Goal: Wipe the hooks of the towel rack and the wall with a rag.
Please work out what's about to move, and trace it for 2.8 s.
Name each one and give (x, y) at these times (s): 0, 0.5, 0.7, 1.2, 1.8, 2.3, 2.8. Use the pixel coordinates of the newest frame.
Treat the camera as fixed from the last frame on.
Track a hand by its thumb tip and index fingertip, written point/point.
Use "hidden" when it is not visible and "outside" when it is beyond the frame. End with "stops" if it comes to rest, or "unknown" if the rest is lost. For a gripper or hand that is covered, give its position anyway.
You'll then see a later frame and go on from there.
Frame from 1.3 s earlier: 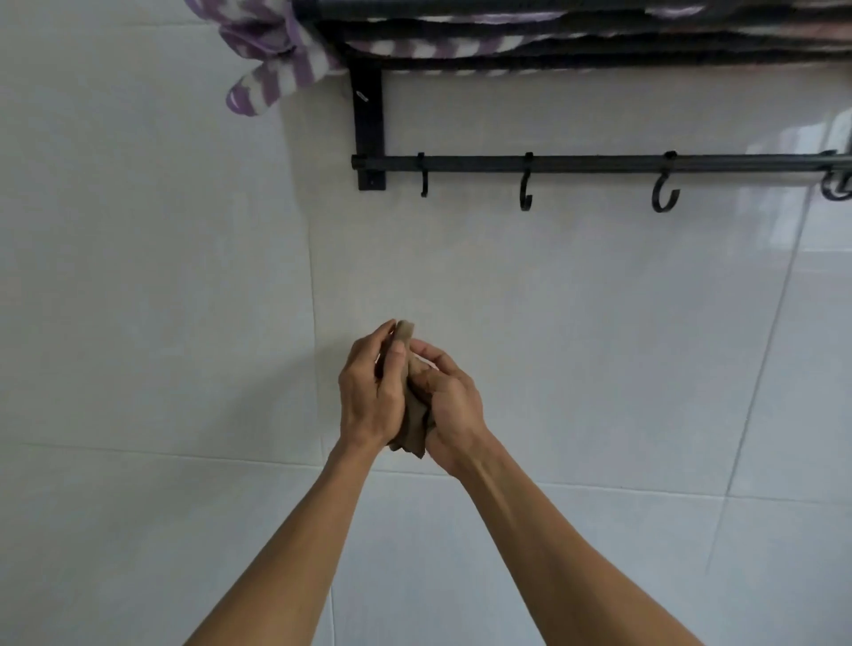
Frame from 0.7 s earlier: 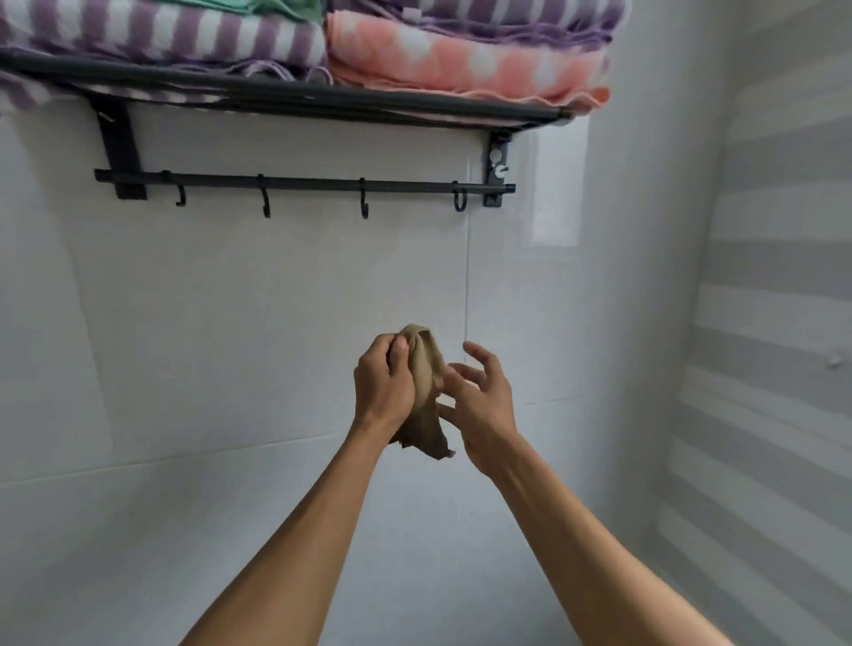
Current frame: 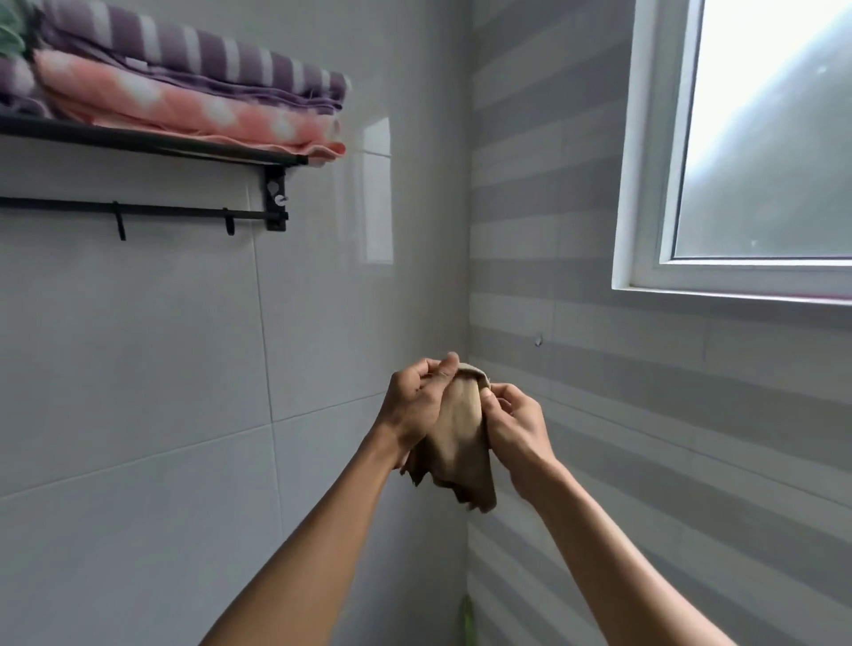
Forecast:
brown rag: (455, 437) (456, 395) (447, 386) (469, 402) (521, 373) (531, 370) (529, 368)
left hand: (459, 359)/(461, 378) (445, 352)/(444, 366) (437, 343)/(431, 363) (465, 367)/(467, 364) (505, 346)/(518, 342) (520, 348)/(525, 352) (516, 352)/(527, 350)
right hand: (481, 386)/(470, 395) (480, 361)/(481, 371) (466, 347)/(465, 357) (493, 371)/(492, 365) (533, 352)/(535, 351) (548, 378)/(547, 357) (536, 375)/(543, 349)

